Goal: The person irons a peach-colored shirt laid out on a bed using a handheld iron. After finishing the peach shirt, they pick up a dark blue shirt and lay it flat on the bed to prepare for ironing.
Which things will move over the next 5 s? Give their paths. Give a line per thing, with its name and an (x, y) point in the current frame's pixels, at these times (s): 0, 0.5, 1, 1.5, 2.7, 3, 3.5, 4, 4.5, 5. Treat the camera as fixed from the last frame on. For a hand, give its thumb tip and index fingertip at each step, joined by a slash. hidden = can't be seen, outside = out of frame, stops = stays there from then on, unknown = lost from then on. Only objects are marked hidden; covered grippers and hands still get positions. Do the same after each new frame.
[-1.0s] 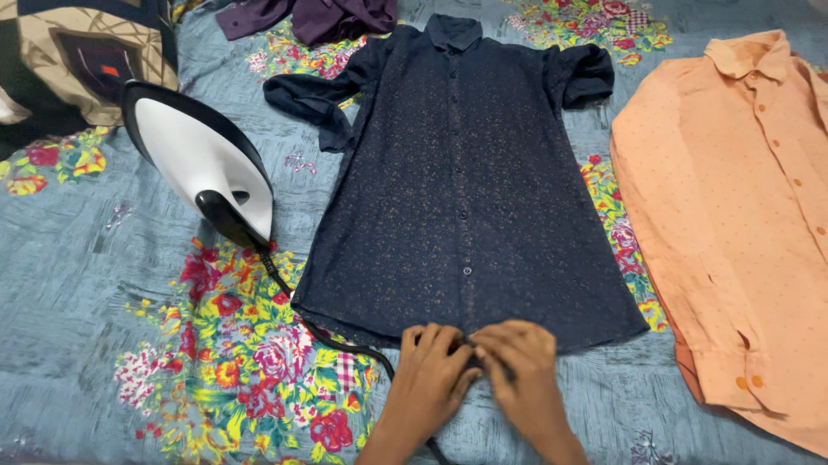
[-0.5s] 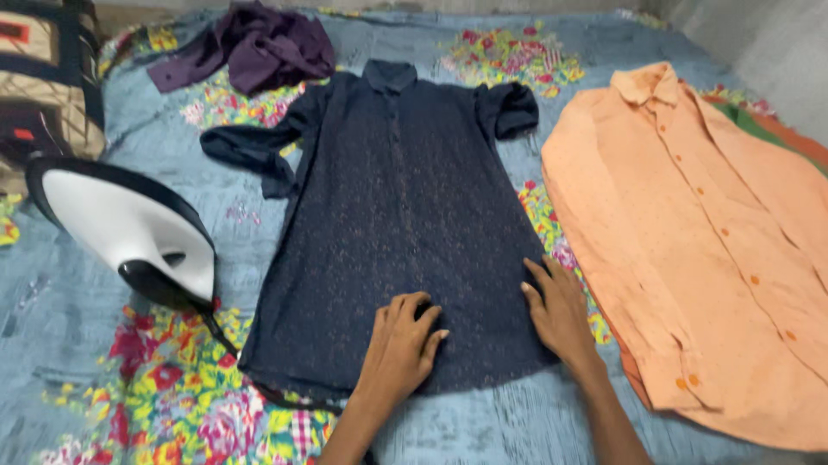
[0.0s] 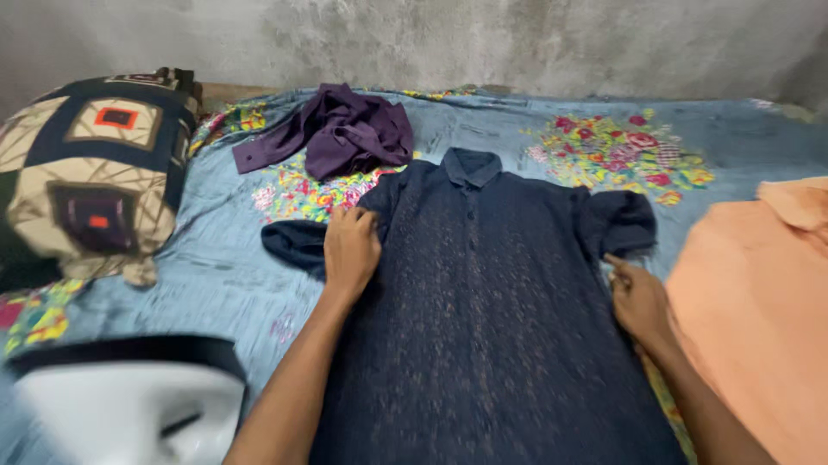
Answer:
dark blue patterned shirt: (481, 323) (475, 308) (477, 299) (488, 320) (478, 335) (480, 342) (487, 368) (485, 393) stops
left hand: (370, 230)/(370, 216) (358, 194)/(340, 188) (374, 188)/(378, 160) (378, 163)/(378, 152) (337, 313)/(317, 298) (324, 398)/(304, 380) outside/(288, 447) outside/(362, 459) (346, 423)/(315, 379) outside/(412, 423)
right hand: (614, 274)/(608, 256) (595, 229)/(609, 223) (611, 212)/(622, 198) (593, 192)/(595, 183) (607, 320)/(609, 298) (641, 413)/(636, 385) outside outside (610, 444)/(628, 393) outside/(524, 421)

